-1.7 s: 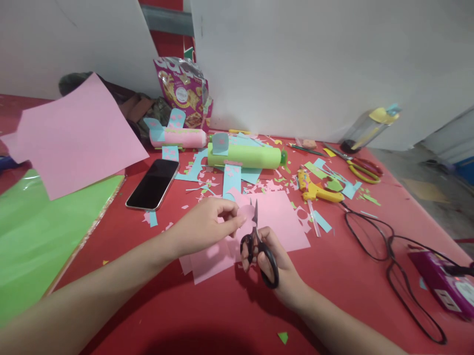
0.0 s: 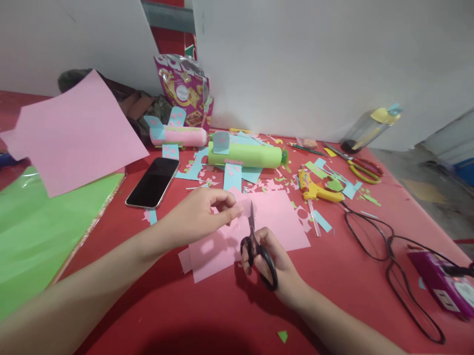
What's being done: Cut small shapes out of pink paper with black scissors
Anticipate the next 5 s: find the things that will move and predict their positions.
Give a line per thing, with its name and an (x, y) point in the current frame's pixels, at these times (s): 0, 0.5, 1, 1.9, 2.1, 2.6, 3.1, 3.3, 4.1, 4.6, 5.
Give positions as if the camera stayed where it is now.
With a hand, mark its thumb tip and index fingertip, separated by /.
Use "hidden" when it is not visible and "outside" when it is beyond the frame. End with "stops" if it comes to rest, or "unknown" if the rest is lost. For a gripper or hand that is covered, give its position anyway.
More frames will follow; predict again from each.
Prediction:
black-handled scissors: (255, 245) (253, 247) (252, 247) (250, 250) (250, 250) (250, 252) (248, 253) (248, 253) (250, 253) (254, 247) (255, 244)
small pink paper piece: (244, 209) (242, 212) (240, 210) (240, 214) (240, 214) (240, 216) (239, 216) (239, 217) (240, 218) (244, 218) (247, 219)
left hand: (242, 208)/(232, 221) (243, 212)/(227, 226) (242, 207)/(228, 218) (241, 211)/(228, 220) (242, 211)/(228, 222) (239, 213)/(226, 227) (242, 213)/(230, 225) (241, 214)/(228, 227) (242, 215)/(230, 228) (246, 218)/(231, 235) (250, 225)/(237, 240)
right hand: (257, 256)/(258, 251) (256, 259)/(256, 254) (255, 260)/(256, 254) (253, 263)/(253, 256) (251, 265)/(253, 256) (252, 264)/(253, 257) (250, 268)/(250, 258) (250, 267)/(251, 257) (255, 265)/(253, 257) (260, 259)/(257, 252) (260, 256)/(257, 250)

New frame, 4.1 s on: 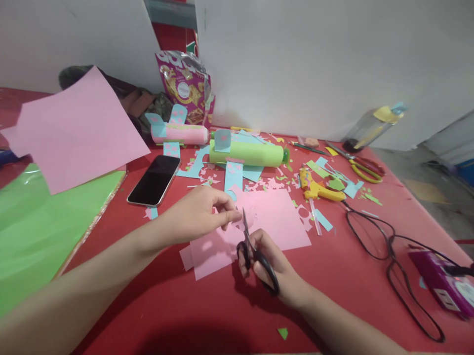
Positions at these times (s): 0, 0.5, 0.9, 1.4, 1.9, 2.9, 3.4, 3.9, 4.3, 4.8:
black-handled scissors: (252, 250) (256, 245) stops
left hand: (243, 213)/(231, 226) (248, 216)/(232, 233) (251, 223)/(238, 238) (252, 218)/(236, 236) (249, 215)/(238, 234) (246, 213)/(236, 231) (246, 216)/(239, 233) (242, 210)/(237, 223) (255, 213)/(244, 231) (251, 214)/(241, 228)
right hand: (257, 263)/(254, 255) (262, 256)/(258, 250) stops

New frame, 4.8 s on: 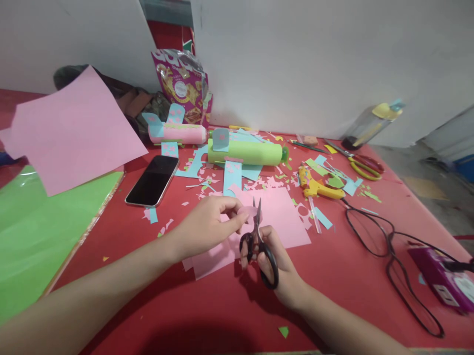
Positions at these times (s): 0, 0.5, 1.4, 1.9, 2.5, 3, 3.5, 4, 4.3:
black-handled scissors: (257, 242) (257, 242) (252, 245) (254, 245) (252, 246) (251, 246) (249, 248) stops
small pink paper piece: (249, 212) (248, 207) (244, 209) (246, 210) (243, 209) (242, 210) (241, 214) stops
left hand: (250, 213)/(240, 228) (245, 208)/(238, 220) (245, 207)/(235, 221) (246, 213)/(238, 227) (239, 213)/(232, 226) (242, 213)/(234, 226) (241, 215)/(229, 230) (239, 215)/(228, 225) (238, 213)/(227, 225)
right hand: (261, 254)/(259, 248) (258, 254)/(258, 248) (254, 257)/(256, 253) (257, 256)/(256, 251) (254, 258)/(256, 253) (253, 259)/(255, 254) (251, 263)/(251, 256) (245, 266)/(247, 257) (246, 264)/(248, 255)

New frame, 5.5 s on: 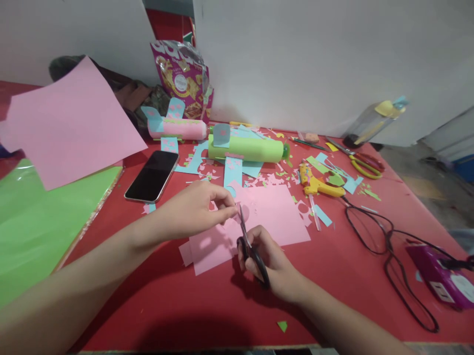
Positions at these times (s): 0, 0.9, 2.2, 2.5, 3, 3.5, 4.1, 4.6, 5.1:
black-handled scissors: (248, 246) (254, 239) stops
small pink paper piece: (239, 208) (245, 210) (249, 214) (250, 214) (249, 214) (248, 212) stops
left hand: (240, 210)/(230, 221) (244, 215)/(238, 225) (249, 214)/(247, 231) (248, 213)/(245, 230) (248, 214)/(240, 232) (246, 213)/(239, 229) (246, 214)/(237, 230) (241, 210)/(231, 224) (247, 212)/(238, 226)
right hand: (248, 260)/(249, 251) (256, 248)/(256, 244) (258, 247)/(254, 244) (258, 246)/(255, 243) (258, 248)/(255, 245) stops

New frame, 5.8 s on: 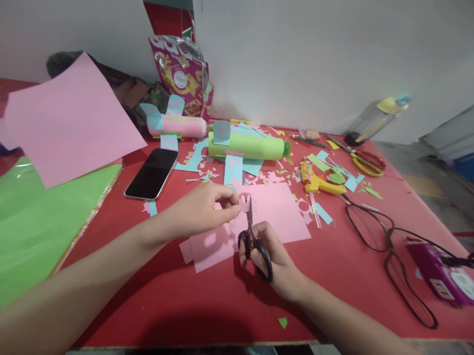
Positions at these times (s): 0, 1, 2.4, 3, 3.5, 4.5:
black-handled scissors: (252, 239) (250, 242) (248, 246) (246, 246) (246, 245) (249, 240)
right hand: (253, 248)/(256, 244) (251, 253)/(252, 247) (245, 257)/(249, 248) (245, 258)/(248, 249) (245, 255)/(249, 248) (244, 253)/(251, 245)

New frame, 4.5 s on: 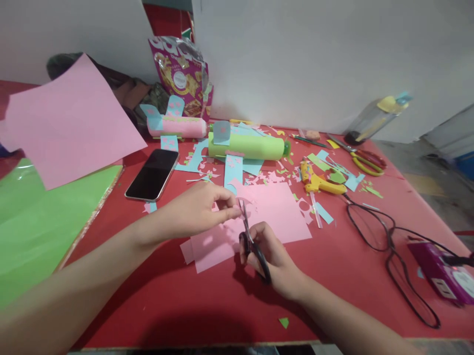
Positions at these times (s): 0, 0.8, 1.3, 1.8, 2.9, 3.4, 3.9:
small pink paper piece: (241, 207) (250, 213) (251, 214) (251, 213) (244, 196) stops
left hand: (244, 210)/(230, 221) (250, 215)/(242, 235) (254, 216)/(246, 239) (253, 217)/(246, 238) (241, 199)/(230, 213) (241, 196)/(238, 205) (239, 193)/(237, 204)
right hand: (245, 253)/(252, 245) (257, 244)/(258, 240) (256, 245)/(257, 240) (256, 244)/(257, 240) (253, 246)/(256, 242) (250, 249)/(255, 244) (249, 250)/(255, 244)

